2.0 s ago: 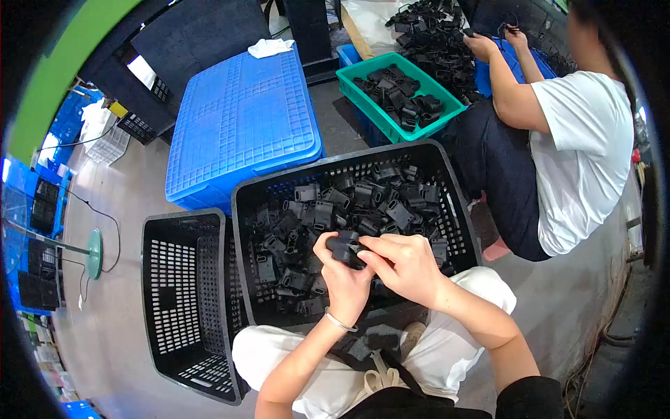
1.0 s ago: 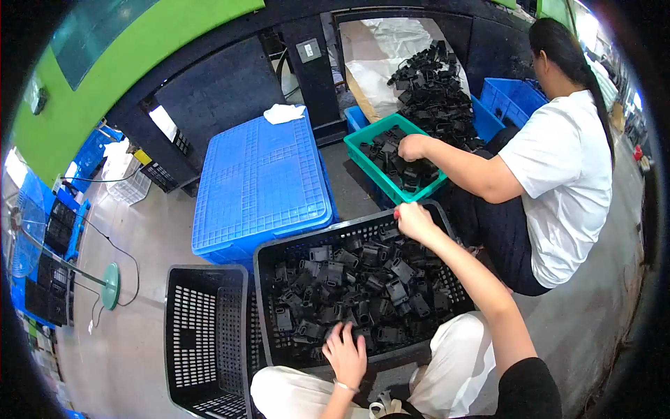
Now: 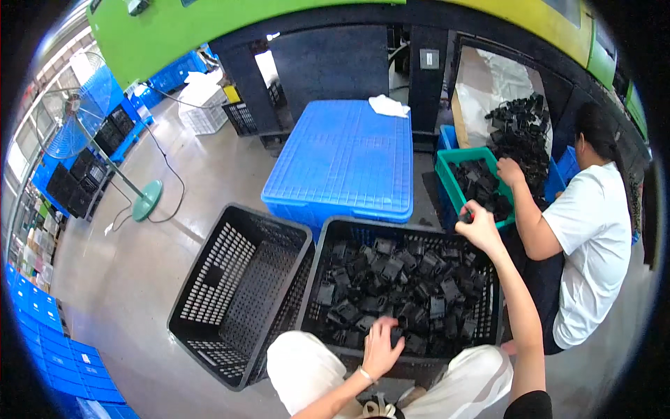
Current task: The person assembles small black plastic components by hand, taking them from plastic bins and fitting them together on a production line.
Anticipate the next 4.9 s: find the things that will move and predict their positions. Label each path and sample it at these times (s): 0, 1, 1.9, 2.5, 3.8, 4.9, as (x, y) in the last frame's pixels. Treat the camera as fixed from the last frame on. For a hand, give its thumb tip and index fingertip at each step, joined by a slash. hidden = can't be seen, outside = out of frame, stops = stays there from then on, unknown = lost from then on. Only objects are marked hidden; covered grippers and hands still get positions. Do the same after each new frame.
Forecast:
red and black craft knife: (464, 217) hidden (418, 308) (420, 307) (420, 302) (426, 309)
black plastic housing: (468, 215) (411, 290) (402, 300) (406, 298) (405, 297) (409, 312)
left hand: (400, 338)/(394, 324) (408, 288)/(406, 276) (408, 310)/(398, 289) (411, 308)/(402, 285) (417, 308)/(398, 284) (414, 320)/(414, 297)
right hand: (457, 227)/(463, 216) (417, 302)/(421, 282) (417, 312)/(421, 303) (418, 312)/(424, 300) (419, 308)/(420, 295) (424, 312)/(426, 306)

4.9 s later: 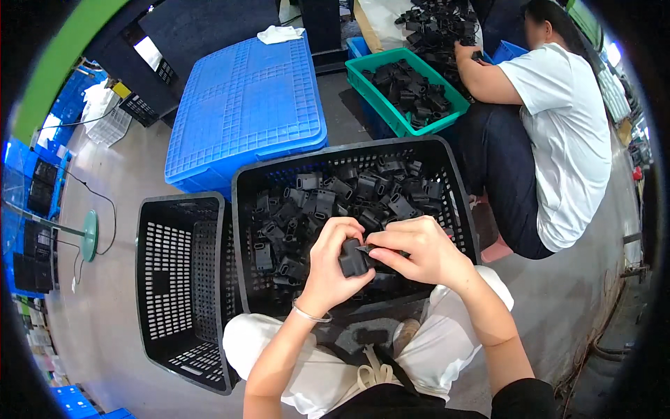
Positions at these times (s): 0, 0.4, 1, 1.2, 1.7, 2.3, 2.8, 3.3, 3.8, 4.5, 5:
red and black craft knife: (375, 249) (380, 256) (423, 182) (397, 228) (389, 259) (394, 226) (398, 235) (412, 124) (441, 132) (380, 180) (386, 215)
black plastic housing: (355, 258) (357, 263) (412, 313) (383, 278) (388, 282) (393, 286) (377, 255) hidden hidden hidden hidden
black plastic housing: hidden hidden hidden hidden hidden hidden hidden hidden hidden (345, 178) (332, 233)
left hand: (366, 265)/(354, 236) (370, 271)/(359, 246) (406, 318)/(414, 295) (394, 291)/(386, 264) unknown
right hand: (373, 254)/(374, 245) (377, 261)/(380, 252) (407, 189)/(410, 182) (397, 237)/(395, 229) (386, 267)/(389, 260) (388, 237)/(389, 224) (385, 240)/(386, 227) (412, 131)/(411, 131) (420, 112)/(421, 110) (357, 163)/(344, 162) (356, 228)/(363, 204)

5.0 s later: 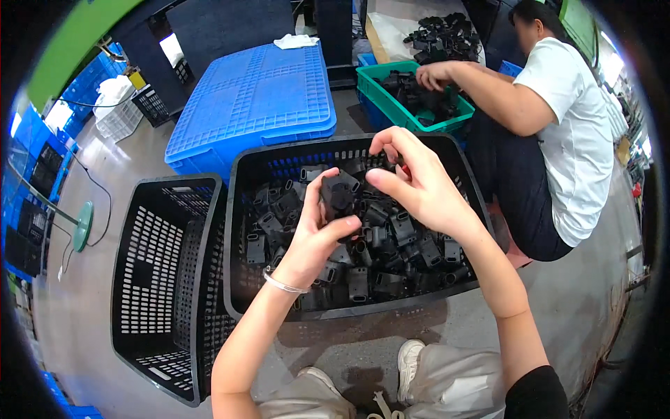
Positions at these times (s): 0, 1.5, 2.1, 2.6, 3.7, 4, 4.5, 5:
red and black craft knife: (403, 170) (392, 257) (389, 268) (382, 280) (381, 284) (395, 243) (393, 271) (375, 272)
black plastic housing: (339, 197) (341, 269) (348, 279) (351, 284) (355, 291) (363, 286) (357, 265) (351, 267)
left hand: (350, 212)/(341, 173) (370, 297)/(362, 261) (357, 281)/(351, 249) (367, 272)/(351, 256) (371, 286)/(355, 265) (381, 298)/(362, 259) (383, 290)/(357, 242) (376, 291)/(347, 245)
right hand: (369, 181)/(377, 161) (393, 268)/(390, 248) (385, 282)/(387, 264) (381, 289)/(376, 269) (380, 292)/(378, 276) (394, 251)/(391, 236) (381, 275)/(391, 265) (373, 278)/(381, 266)

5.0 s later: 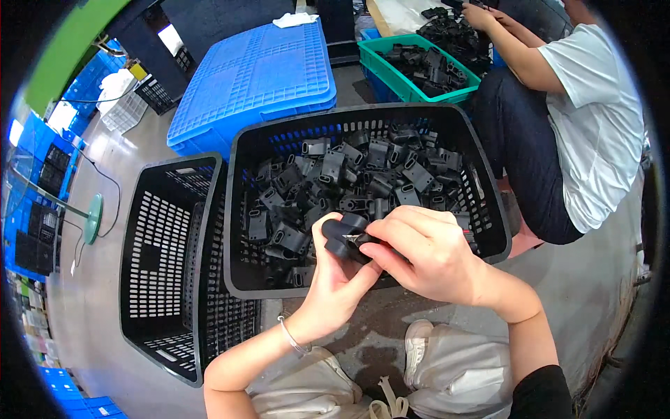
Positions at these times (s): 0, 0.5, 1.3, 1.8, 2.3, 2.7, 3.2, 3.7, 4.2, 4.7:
red and black craft knife: (368, 240) (362, 242) (402, 188) (427, 75) (378, 99) (364, 202) (382, 219) (395, 232) (395, 237) (384, 262)
black plastic housing: (347, 237) (337, 237) (337, 228) (329, 229) hidden hidden hidden hidden hidden hidden
black plastic housing: hidden hidden hidden hidden (364, 133) (351, 240) (353, 260) (340, 245) (358, 249) (349, 260)
left hand: (374, 263)/(342, 213) (370, 263)/(333, 212) (351, 237)/(342, 224) (361, 267)/(362, 245) (361, 258)/(350, 221) (374, 266)/(328, 201) (377, 277)/(359, 237) (344, 268)/(331, 205) (373, 272)/(365, 236) (324, 269)/(343, 230)
right hand: (367, 246)/(375, 233) (361, 248)/(372, 237) (388, 191)/(383, 180) (410, 69)/(408, 62) (360, 119)/(360, 110) (337, 219)/(354, 213) (357, 231)/(380, 237) (365, 244)/(356, 239) (373, 216)/(365, 239) (371, 271)/(368, 245)

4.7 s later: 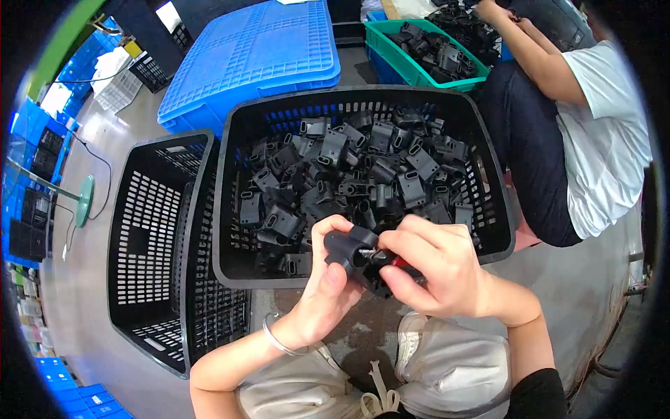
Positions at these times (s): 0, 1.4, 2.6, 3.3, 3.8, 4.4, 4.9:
red and black craft knife: (394, 260) (376, 268) (370, 266) (384, 259) (416, 252) (398, 247) (418, 227)
black plastic housing: (355, 257) (357, 262) (340, 263) (351, 250) (354, 245) (365, 257) (355, 235)
left hand: (328, 268)/(347, 220) (345, 276)/(341, 236) (349, 293)/(321, 235) (299, 223)/(359, 219) (354, 270)/(354, 208) (380, 285)/(363, 214) (364, 270)/(329, 199)
right hand: (379, 270)/(377, 240) (374, 280)/(376, 252) (363, 279)/(361, 255) (361, 279)/(358, 235) (401, 258)/(379, 235) (372, 266)/(357, 232) (382, 245)/(375, 207)

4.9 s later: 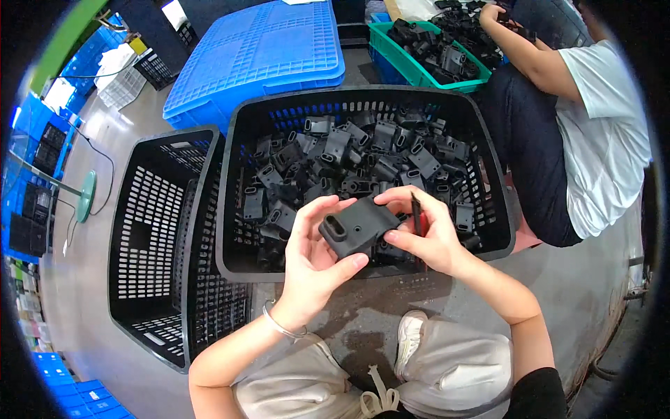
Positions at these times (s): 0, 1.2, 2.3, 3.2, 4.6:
red and black craft knife: (418, 220) (383, 277) (388, 284) (388, 286) (411, 195)
black plastic housing: (357, 227) (358, 264) (362, 272) (361, 273) (342, 231)
left hand: (366, 260)/(332, 192) (373, 271)/(360, 235) (381, 278)/(363, 246) (379, 277)/(364, 246) (359, 246)/(335, 213)
right hand: (383, 238)/(376, 200) (384, 288)/(386, 271) (388, 295)/(391, 279) (388, 298)/(389, 281) (390, 210)/(399, 191)

